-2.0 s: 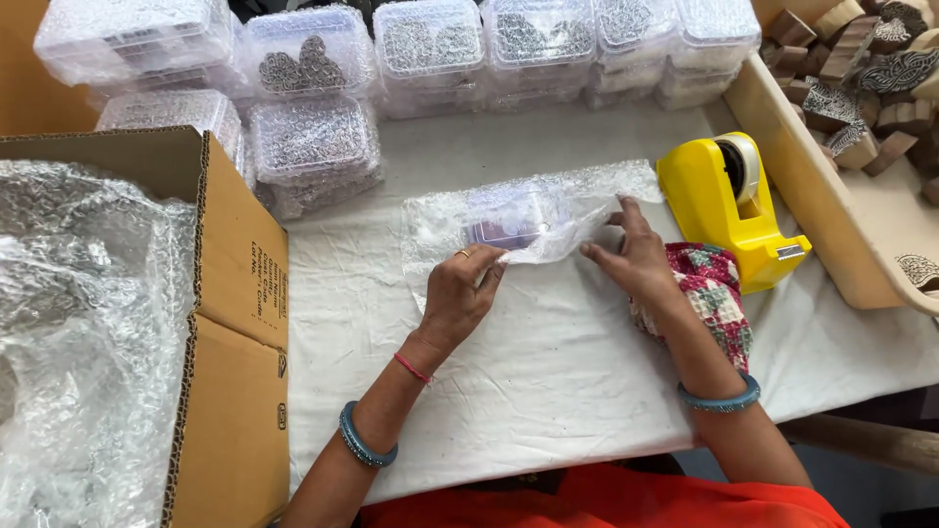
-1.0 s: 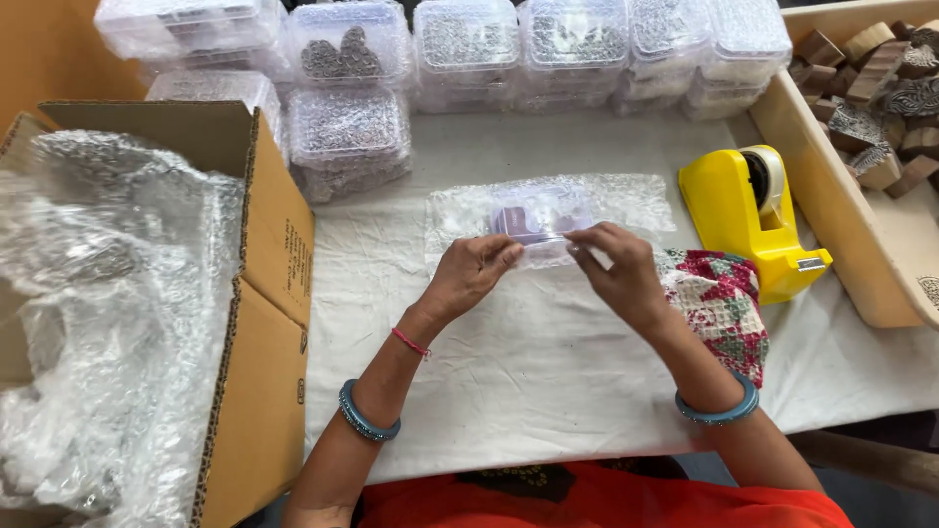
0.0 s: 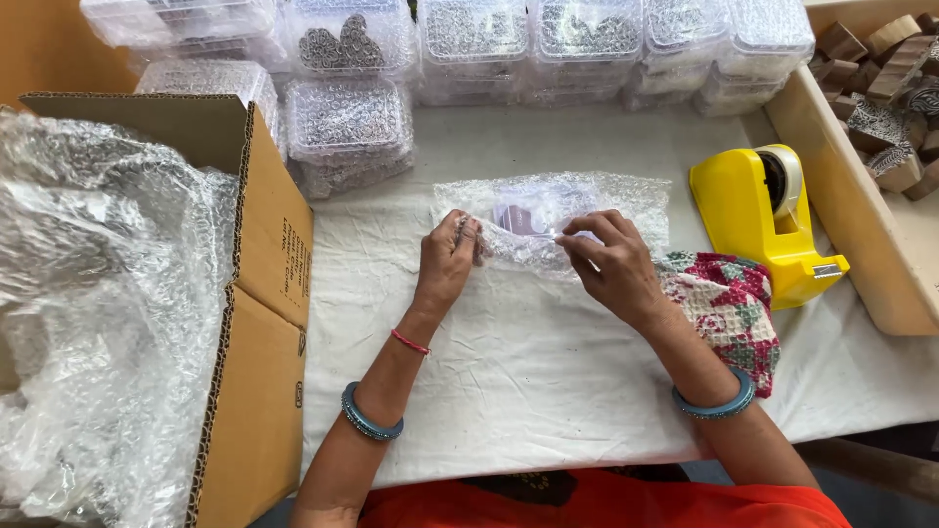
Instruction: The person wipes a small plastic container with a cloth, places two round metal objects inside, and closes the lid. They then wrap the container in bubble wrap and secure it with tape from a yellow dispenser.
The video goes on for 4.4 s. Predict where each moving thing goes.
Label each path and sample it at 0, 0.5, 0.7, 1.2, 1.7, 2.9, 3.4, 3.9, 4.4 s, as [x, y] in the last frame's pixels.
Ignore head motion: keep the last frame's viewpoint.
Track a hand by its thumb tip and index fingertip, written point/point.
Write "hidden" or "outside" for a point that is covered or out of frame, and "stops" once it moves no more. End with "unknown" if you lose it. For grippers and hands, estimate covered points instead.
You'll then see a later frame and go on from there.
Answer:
left hand: [476, 221]/[482, 233] [518, 277]/[510, 241] [520, 273]/[512, 241] [525, 280]/[513, 233] [511, 284]/[517, 260] [509, 249]/[517, 265] [538, 286]/[523, 268] [534, 280]/[530, 271] [538, 280]/[530, 276]
right hand: [563, 253]/[560, 244] [537, 273]/[538, 266] [527, 286]/[535, 273] [531, 280]/[536, 274] [653, 226]/[658, 233] [553, 268]/[564, 255] [544, 271]/[549, 267] [557, 267]/[566, 249] [553, 268]/[559, 264]

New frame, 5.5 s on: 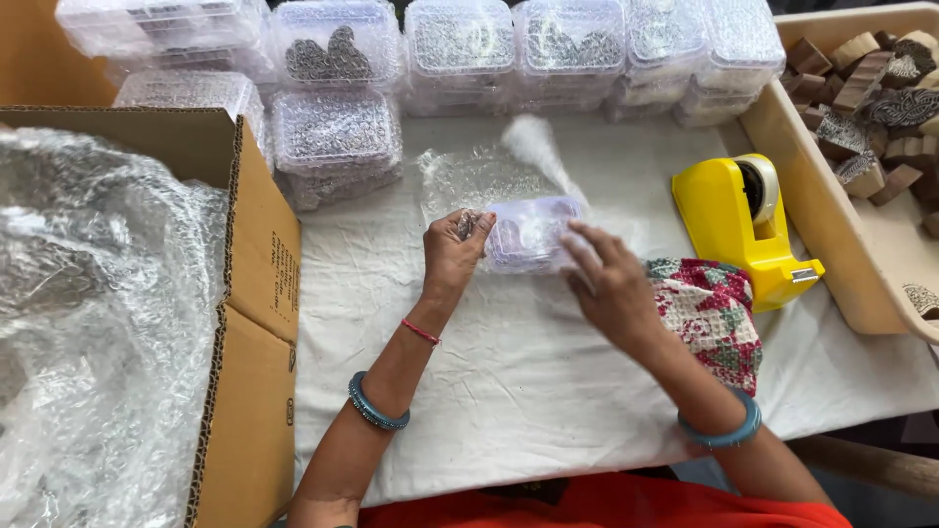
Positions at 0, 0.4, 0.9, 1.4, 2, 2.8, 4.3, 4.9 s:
bubble wrap sheet: [511, 202] [519, 205] [516, 206] [526, 198] [520, 199] [529, 225] stops
left hand: [493, 214]/[493, 227] [472, 211]/[466, 224] [555, 263]/[557, 227] [560, 263]/[550, 220] [560, 264]/[549, 220] [544, 256]/[541, 235] [494, 257]/[498, 259] [548, 246]/[532, 194]
right hand: [561, 277]/[561, 242] [572, 224]/[569, 199] [578, 223]/[579, 224] [617, 173]/[625, 162] [541, 155]/[541, 139] [552, 240]/[545, 229] [520, 253]/[508, 211] [518, 259]/[510, 215]

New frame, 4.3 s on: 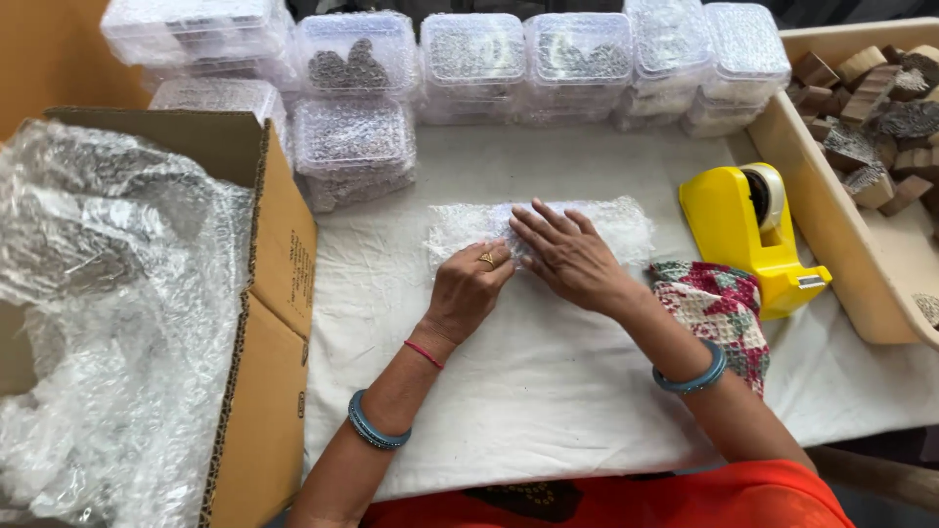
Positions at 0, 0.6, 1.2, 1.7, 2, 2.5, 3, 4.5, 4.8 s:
left hand: [500, 262]/[504, 264] [554, 252]/[539, 202] [544, 270]/[546, 228] [540, 256]/[539, 241] [539, 261]/[526, 252] [535, 271]/[529, 248] [527, 273]/[528, 245] [524, 261]/[529, 255] [520, 262]/[525, 239]
right hand: [527, 259]/[515, 218] [525, 265]/[518, 222] [606, 249]/[608, 221] [566, 260]/[563, 219] [567, 270]/[561, 225] [569, 283]/[576, 223] [567, 277]/[566, 232] [572, 255]/[567, 248] [576, 252]/[570, 246]

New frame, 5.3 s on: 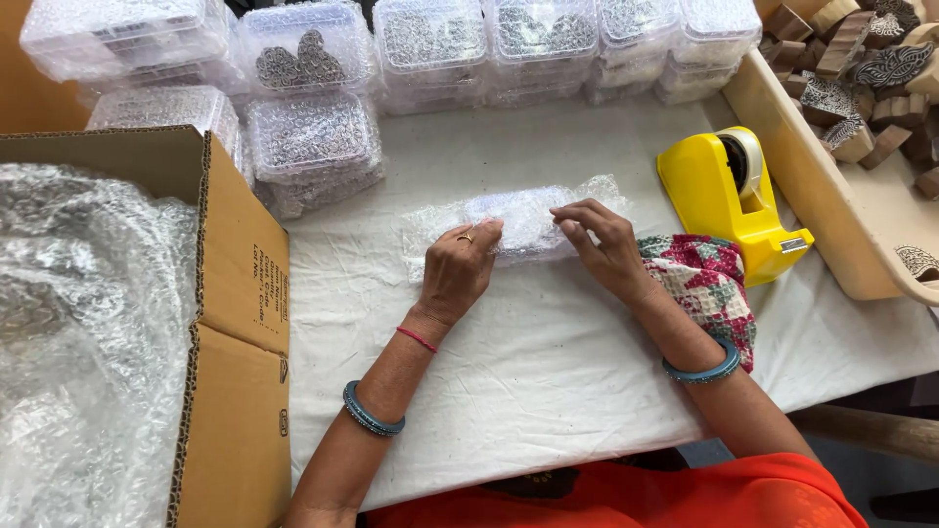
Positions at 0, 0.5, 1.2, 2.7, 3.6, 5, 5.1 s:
left hand: [494, 238]/[499, 223] [497, 239]/[495, 212] [486, 232]/[485, 231] [506, 262]/[495, 251] [508, 246]/[503, 245] [493, 254]/[505, 246] [493, 255]/[506, 247]
right hand: [556, 234]/[551, 217] [542, 231]/[544, 223] [550, 231]/[543, 219] [546, 258]/[541, 234] [542, 240]/[537, 228] [770, 223]/[775, 214] [793, 216]/[795, 209]

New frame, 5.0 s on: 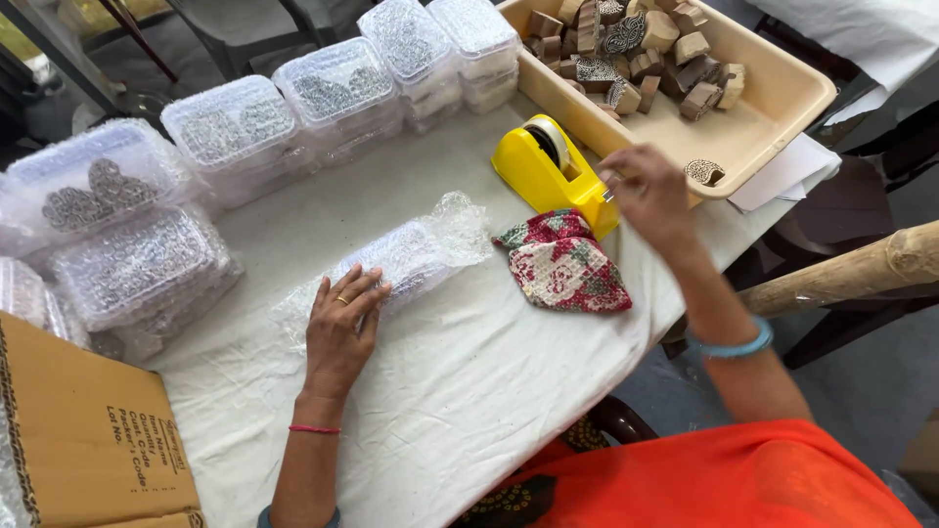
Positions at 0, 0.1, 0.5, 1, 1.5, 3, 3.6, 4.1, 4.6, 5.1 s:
bubble wrap sheet: [393, 264] [394, 264] [394, 267] [396, 262] [383, 271] [386, 267] [384, 268] [379, 269] stops
piece of clear tape: hidden [607, 175] [604, 184] [631, 200] [595, 215] [461, 247] hidden hidden hidden hidden
left hand: [382, 300]/[391, 289] [383, 301]/[392, 289] [382, 304]/[389, 293] [382, 301]/[390, 290] [376, 303]/[384, 291] [383, 296]/[390, 289] [411, 258]/[412, 239] [441, 268]/[432, 248] [441, 262]/[432, 251] [441, 254]/[434, 251]
right hand: [596, 183]/[596, 174] [613, 170]/[613, 164] [606, 177]/[605, 179] [637, 201]/[637, 204] [591, 215]/[594, 212] [460, 252]/[480, 242] [471, 271]/[453, 250] [462, 265]/[454, 242] [463, 209]/[458, 181] [412, 198]/[402, 203]

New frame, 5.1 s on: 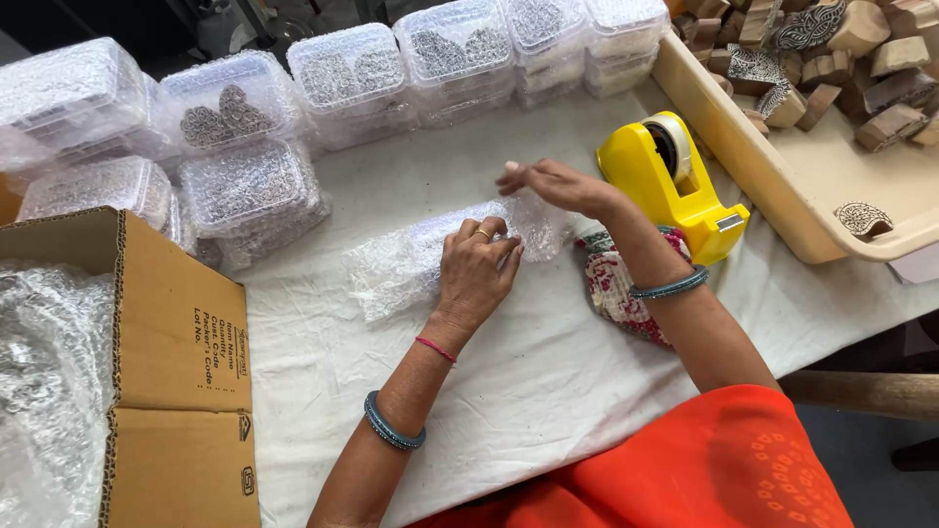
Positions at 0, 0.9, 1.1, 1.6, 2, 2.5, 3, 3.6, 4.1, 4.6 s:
left hand: [523, 250]/[517, 246] [515, 238]/[509, 199] [518, 238]/[519, 213] [529, 247]/[517, 216] [531, 250]/[507, 197] [514, 218]/[487, 175] [492, 224]/[491, 204] [494, 226]/[507, 201] [486, 226]/[497, 199] [484, 216]/[487, 203]
right hand: [509, 185]/[498, 187] [531, 230]/[521, 216] [532, 244]/[528, 227] [538, 245]/[554, 197] [533, 220]/[540, 200] [503, 230]/[508, 208] [526, 237]/[521, 212] [525, 252]/[522, 231] [514, 263]/[514, 250] [503, 252]/[495, 204]

